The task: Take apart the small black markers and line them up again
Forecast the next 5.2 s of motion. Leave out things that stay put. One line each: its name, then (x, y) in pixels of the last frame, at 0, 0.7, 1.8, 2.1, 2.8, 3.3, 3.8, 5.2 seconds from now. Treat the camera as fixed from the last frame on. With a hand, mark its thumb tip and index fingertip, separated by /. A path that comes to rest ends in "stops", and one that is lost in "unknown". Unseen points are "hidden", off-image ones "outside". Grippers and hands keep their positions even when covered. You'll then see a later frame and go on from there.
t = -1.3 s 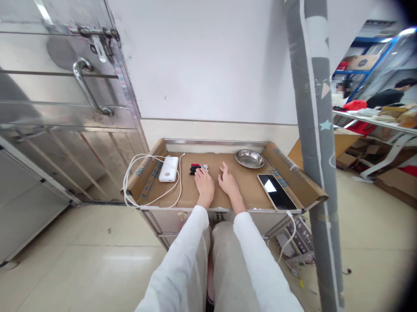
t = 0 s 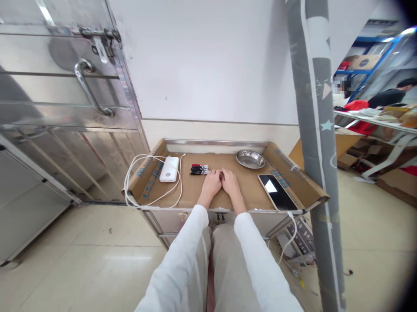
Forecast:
left hand: (219, 177)/(221, 176) (215, 175)/(215, 174) (219, 169)/(217, 166) (218, 167)/(217, 163) (211, 164)/(213, 161) (215, 170)/(217, 169) (216, 172)/(219, 171) (208, 172)/(208, 170)

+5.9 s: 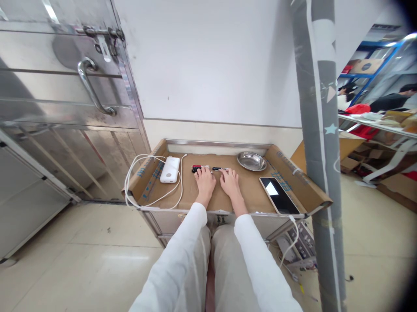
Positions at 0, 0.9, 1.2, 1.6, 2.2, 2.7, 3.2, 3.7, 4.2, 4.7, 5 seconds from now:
small black marker: (210, 172) (219, 170) (218, 169) (217, 169) (217, 170) (218, 169) (223, 173) stops
left hand: (210, 174)/(209, 171) (220, 169)/(217, 165) (216, 167)/(215, 162) (213, 166)/(213, 160) (211, 166)/(211, 161) (210, 165)/(210, 161) (220, 173)/(222, 173) (215, 175)/(219, 174) stops
right hand: (223, 176)/(219, 171) (223, 174)/(218, 168) (223, 174)/(219, 168) (223, 174)/(220, 171) (223, 173)/(220, 172) (224, 172)/(221, 171) (231, 169)/(228, 169) (227, 172)/(224, 172) (225, 174)/(220, 174) stops

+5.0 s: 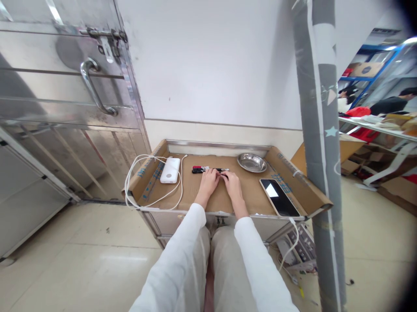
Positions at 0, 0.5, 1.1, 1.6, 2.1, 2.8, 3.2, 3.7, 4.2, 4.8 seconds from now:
small black marker: (199, 172) (199, 172) (199, 172) (199, 172) (202, 171) (205, 170) (216, 172) (221, 173) (218, 171) (218, 169)
left hand: (218, 176)/(218, 176) (217, 176)/(216, 175) (217, 177)/(218, 176) (212, 174)/(213, 172) (204, 175)/(203, 169) (204, 174)/(203, 171) (214, 172)/(217, 171) (220, 174)/(223, 173) (220, 171)/(219, 165) (217, 169)/(217, 163)
right hand: (224, 175)/(220, 175) (224, 176)/(220, 174) (228, 177)/(224, 176) (228, 177)/(223, 177) (229, 177)/(223, 178) (230, 177)/(225, 177) (230, 174)/(231, 164) (228, 175)/(225, 167) (225, 174)/(221, 171) (224, 175)/(220, 171)

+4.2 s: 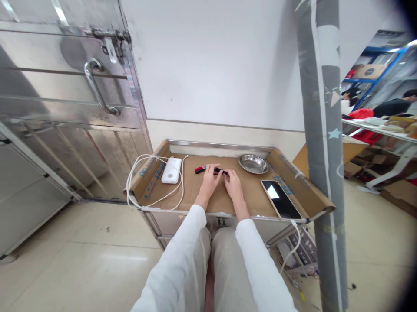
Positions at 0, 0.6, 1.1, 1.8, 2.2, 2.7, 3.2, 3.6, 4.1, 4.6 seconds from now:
left hand: (221, 172)/(221, 166) (219, 170)/(219, 163) (214, 168)/(213, 163) (219, 172)/(220, 171) (221, 178)/(222, 179) (218, 176)/(219, 176) stops

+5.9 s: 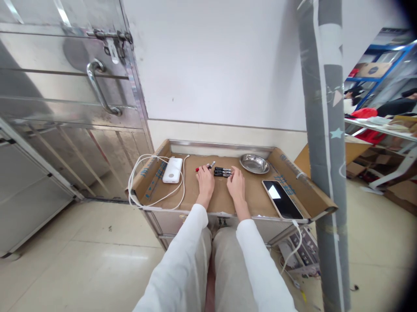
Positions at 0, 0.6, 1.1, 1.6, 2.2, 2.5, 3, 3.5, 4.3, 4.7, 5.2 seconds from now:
small black marker: (210, 166) (223, 172) (222, 170) (220, 168) (217, 168) (220, 170) (221, 182) (220, 177) stops
left hand: (206, 171)/(207, 170) (225, 174)/(224, 170) (223, 172)/(222, 164) (219, 169)/(215, 163) (215, 167)/(210, 162) (219, 170)/(214, 166) (222, 184)/(218, 182) (218, 178)/(220, 177) (213, 179)/(218, 176) (214, 181)/(220, 182) (217, 181)/(220, 180)
right hand: (233, 177)/(231, 169) (228, 175)/(224, 171) (225, 174)/(221, 168) (226, 175)/(223, 166) (226, 173)/(222, 169) (232, 172)/(227, 168) (235, 171)/(230, 169) (228, 174)/(222, 172) (225, 181)/(219, 174) (227, 185)/(220, 175) (228, 182)/(221, 178)

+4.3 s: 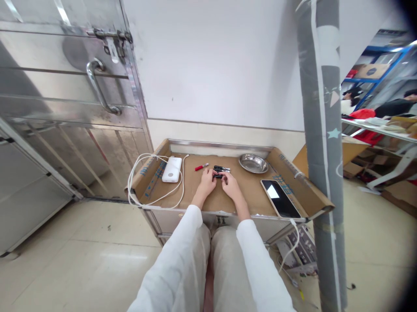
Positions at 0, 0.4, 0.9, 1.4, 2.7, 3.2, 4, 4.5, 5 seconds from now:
small red marker: (201, 166) (201, 166) (201, 166) (201, 166) (201, 166) (204, 168) (217, 170) (219, 173) (217, 170)
left hand: (213, 179)/(217, 175) (214, 181)/(219, 181) (216, 181)/(219, 180) (216, 179)/(218, 179) (205, 175)/(205, 167) (200, 174)/(200, 172) (211, 170)/(214, 171) (221, 174)/(220, 169) (213, 169)/(212, 164)
right hand: (224, 181)/(218, 174) (226, 184)/(219, 174) (227, 182)/(220, 177) (229, 179)/(224, 178) (233, 179)/(227, 180) (232, 179)/(227, 180) (229, 177)/(230, 165) (225, 176)/(220, 172) (224, 175)/(220, 169)

